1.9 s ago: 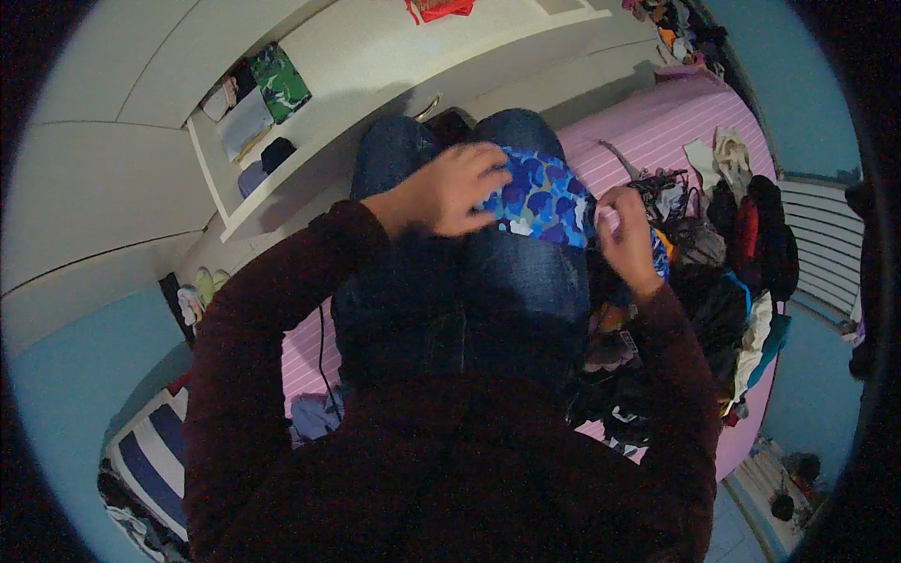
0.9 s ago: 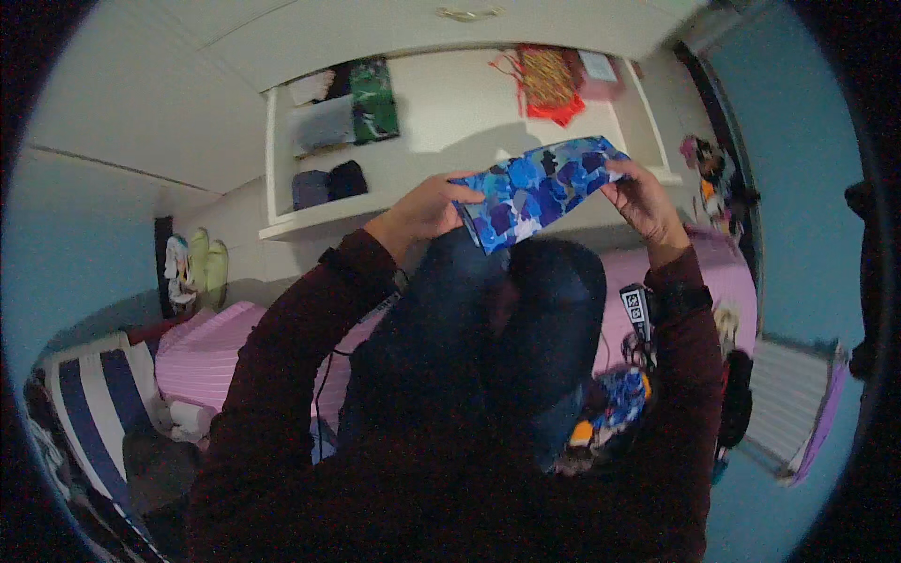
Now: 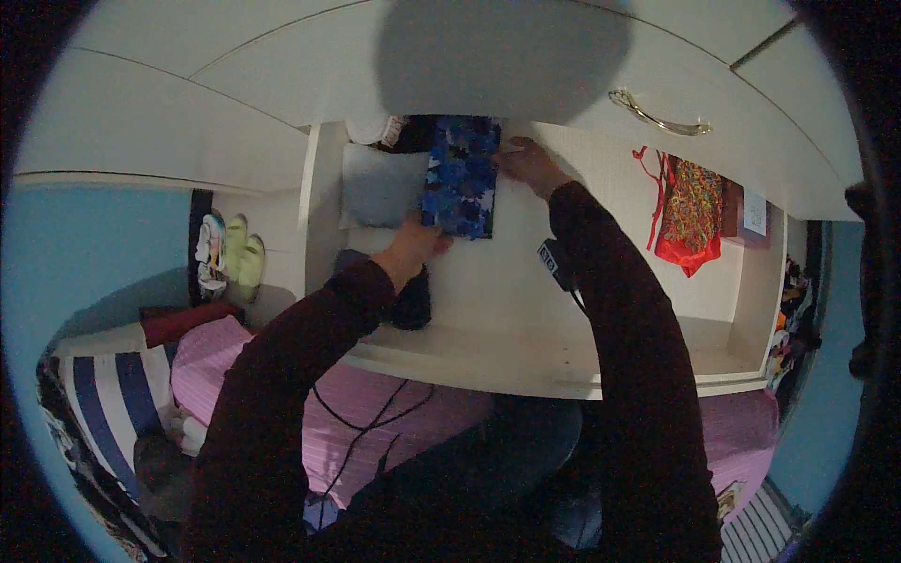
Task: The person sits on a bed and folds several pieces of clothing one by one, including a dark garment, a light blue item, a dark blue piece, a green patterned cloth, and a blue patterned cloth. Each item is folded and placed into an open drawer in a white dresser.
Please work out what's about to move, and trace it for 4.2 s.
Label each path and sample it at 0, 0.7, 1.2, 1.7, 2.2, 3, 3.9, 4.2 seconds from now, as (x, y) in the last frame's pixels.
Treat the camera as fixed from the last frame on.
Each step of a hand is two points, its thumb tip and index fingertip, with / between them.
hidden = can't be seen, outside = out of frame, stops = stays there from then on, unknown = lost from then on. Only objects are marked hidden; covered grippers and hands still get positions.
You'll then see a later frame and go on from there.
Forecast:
blue camouflage cloth: (460, 176) (467, 164) (505, 119) stops
blue camouflage garment with pink band: (618, 477) (618, 477) (618, 477) (618, 477) outside (648, 467) (685, 443) (675, 424)
left hand: (440, 227)/(442, 217) (466, 234)/(459, 229) (494, 195)/(504, 175) (596, 341)/(625, 288) (636, 547)/(682, 517) (706, 501)/(733, 465) (648, 454)/(674, 491) (693, 480)/(703, 460)
right hand: (496, 153)/(501, 140) (498, 212)/(512, 191) (703, 502)/(707, 502) (656, 544)/(658, 544) outside/(697, 562) outside (758, 510)/(756, 480) (774, 486)/(770, 464)

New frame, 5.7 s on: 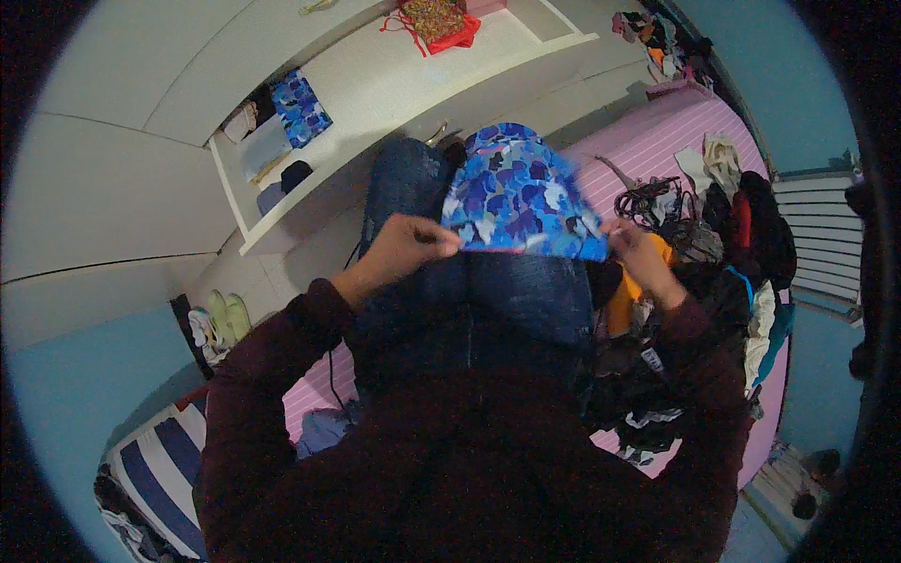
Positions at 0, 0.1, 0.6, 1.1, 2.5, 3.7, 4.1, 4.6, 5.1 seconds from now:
blue camouflage garment with pink band: (518, 197) (514, 203) (513, 198) (513, 188) (484, 109) (400, 105) (493, 255) (493, 242) (523, 319)
left hand: (452, 251)/(454, 247) (455, 267)/(457, 264) (461, 157)/(461, 164) (457, 138)/(447, 133) (385, 107)/(374, 90) (429, 185)/(404, 138) (527, 321)/(494, 290) (519, 298)/(518, 261) (495, 333)/(497, 303)
right hand: (608, 232)/(601, 231) (593, 250)/(588, 246) (563, 167)/(555, 171) (576, 153)/(582, 139) (592, 105)/(586, 97) (412, 29)/(404, 29) (482, 151)/(478, 148) (553, 244)/(542, 213) (747, 453)/(754, 442)

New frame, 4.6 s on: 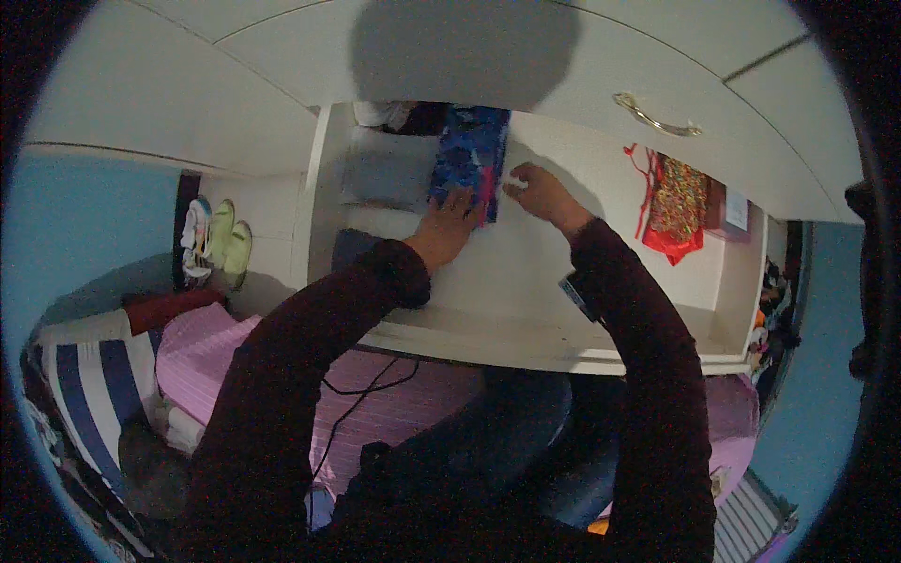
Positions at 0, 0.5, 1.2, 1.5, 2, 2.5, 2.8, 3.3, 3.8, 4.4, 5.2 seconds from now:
blue camouflage garment with pink band: (470, 162) (452, 240) stops
left hand: (461, 230)/(478, 199) (425, 274)/(444, 247) (518, 503)/(550, 461) outside/(624, 562) outside outside outside outside (652, 559)/(650, 552) outside (622, 545)/(638, 528)
right hand: (506, 191)/(513, 175) outside outside outside outside unknown

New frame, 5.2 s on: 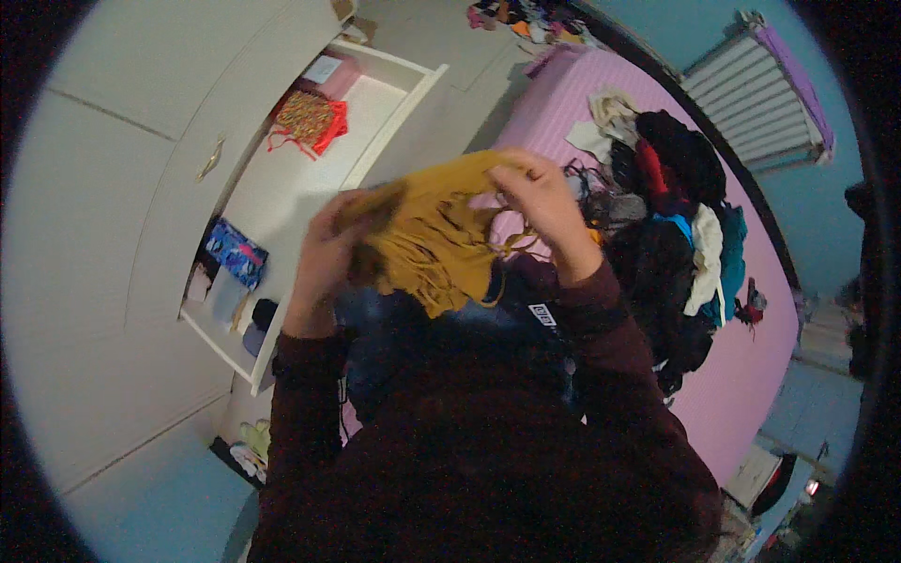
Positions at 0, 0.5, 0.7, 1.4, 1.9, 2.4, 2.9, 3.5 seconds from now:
mustard yellow strappy top: (429, 232) (342, 236) (283, 236) (323, 276) (303, 274) (291, 259) (282, 254) (278, 273)
left hand: (366, 212)/(372, 191) (252, 229)/(261, 221) (286, 248)/(281, 219) (286, 225)/(250, 211) (251, 217)/(254, 203) (237, 216)/(244, 200) (221, 213)/(232, 195) (222, 230)/(226, 210)
right hand: (491, 171)/(482, 169) (453, 294)/(435, 256) (400, 306)/(401, 214) (441, 303)/(433, 280) (565, 380)/(566, 369) (564, 462)/(582, 447) (558, 441)/(562, 440) (530, 478)/(527, 475)

